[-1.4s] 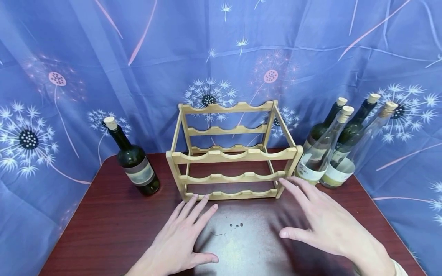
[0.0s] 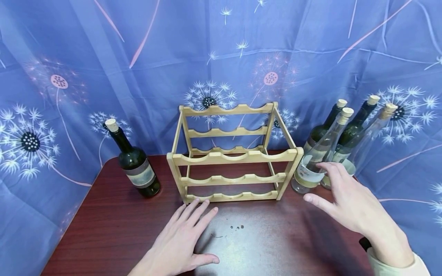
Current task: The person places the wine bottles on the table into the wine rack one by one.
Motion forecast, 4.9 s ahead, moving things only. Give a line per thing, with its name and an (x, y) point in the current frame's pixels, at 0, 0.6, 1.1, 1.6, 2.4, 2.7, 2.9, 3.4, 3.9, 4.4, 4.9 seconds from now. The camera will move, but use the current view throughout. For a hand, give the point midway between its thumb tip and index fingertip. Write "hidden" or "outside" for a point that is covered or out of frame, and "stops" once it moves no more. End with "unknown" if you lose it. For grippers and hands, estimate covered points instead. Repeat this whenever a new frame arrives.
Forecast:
clear wine bottle with white and yellow-green label: (318, 157) (318, 157) (318, 157) (319, 158) (322, 163) (322, 164) (322, 164) (323, 172) (316, 182) (317, 186) (312, 190)
right hand: (314, 180) (327, 164) (331, 156) (323, 157) (323, 161) (323, 162) (323, 163) (321, 171) (316, 183) (316, 187) (311, 190)

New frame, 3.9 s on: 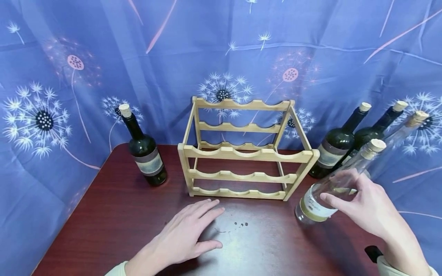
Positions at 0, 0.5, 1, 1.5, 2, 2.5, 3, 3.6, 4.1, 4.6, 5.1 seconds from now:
clear wine bottle with white and yellow-green label: (334, 188) (334, 192) (328, 196) (319, 199) (309, 200) (293, 203) (279, 207) (268, 210) (265, 213) (262, 215) (260, 215)
right hand: (331, 188) (332, 192) (325, 195) (320, 195) (310, 195) (301, 196) (289, 200) (278, 206) (277, 208) (274, 211) (273, 211)

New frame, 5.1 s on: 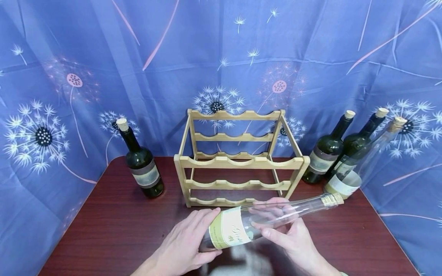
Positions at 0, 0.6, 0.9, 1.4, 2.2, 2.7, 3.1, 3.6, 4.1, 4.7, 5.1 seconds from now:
clear wine bottle with white and yellow-green label: (255, 221) (250, 219) (246, 217) (240, 214) (239, 217) (240, 224) (241, 229) (242, 233) (243, 233) (247, 231) (250, 230)
left hand: (223, 231) (216, 226) (210, 223) (205, 220) (203, 221) (205, 224) (206, 227) (208, 231) (208, 231) (200, 229) (199, 226)
right hand: (267, 216) (266, 215) (265, 216) (268, 230) (282, 225) (272, 225) (270, 231) (270, 236) (271, 235) (277, 234) (280, 233)

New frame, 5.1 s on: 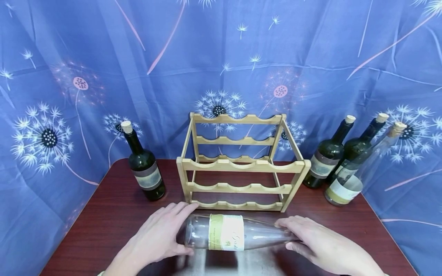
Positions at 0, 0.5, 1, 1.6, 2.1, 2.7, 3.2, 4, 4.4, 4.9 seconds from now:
clear wine bottle with white and yellow-green label: (251, 233) (252, 230) (252, 226) (248, 218) (239, 204) (232, 187) (224, 176) (210, 164) (205, 165) (204, 161)
left hand: (200, 228) (199, 227) (199, 234) (202, 235) (204, 234) (204, 235) (205, 236) (207, 237) stops
right hand: (281, 236) (282, 234) (284, 231) (278, 229) (269, 224) (257, 216) (245, 212) (222, 202) (212, 203) (207, 196)

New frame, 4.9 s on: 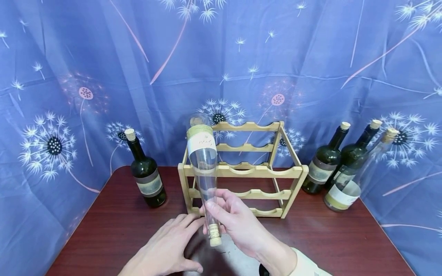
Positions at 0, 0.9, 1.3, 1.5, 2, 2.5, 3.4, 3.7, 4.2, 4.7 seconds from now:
clear wine bottle with white and yellow-green label: (205, 166) (206, 156) (206, 152) stops
right hand: (208, 200) (201, 188) (203, 181) (204, 179) (206, 183) (209, 182) (217, 196) (218, 205) (226, 219) (236, 226)

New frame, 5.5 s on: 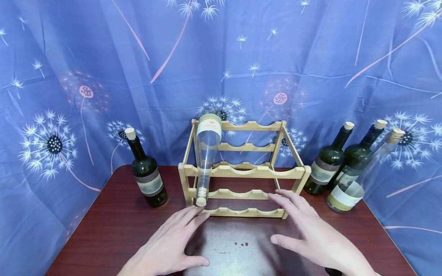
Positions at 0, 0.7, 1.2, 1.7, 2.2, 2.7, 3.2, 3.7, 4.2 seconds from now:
right hand: (273, 215) (311, 193) (335, 178) (362, 168) (381, 166) (371, 169) (365, 171) stops

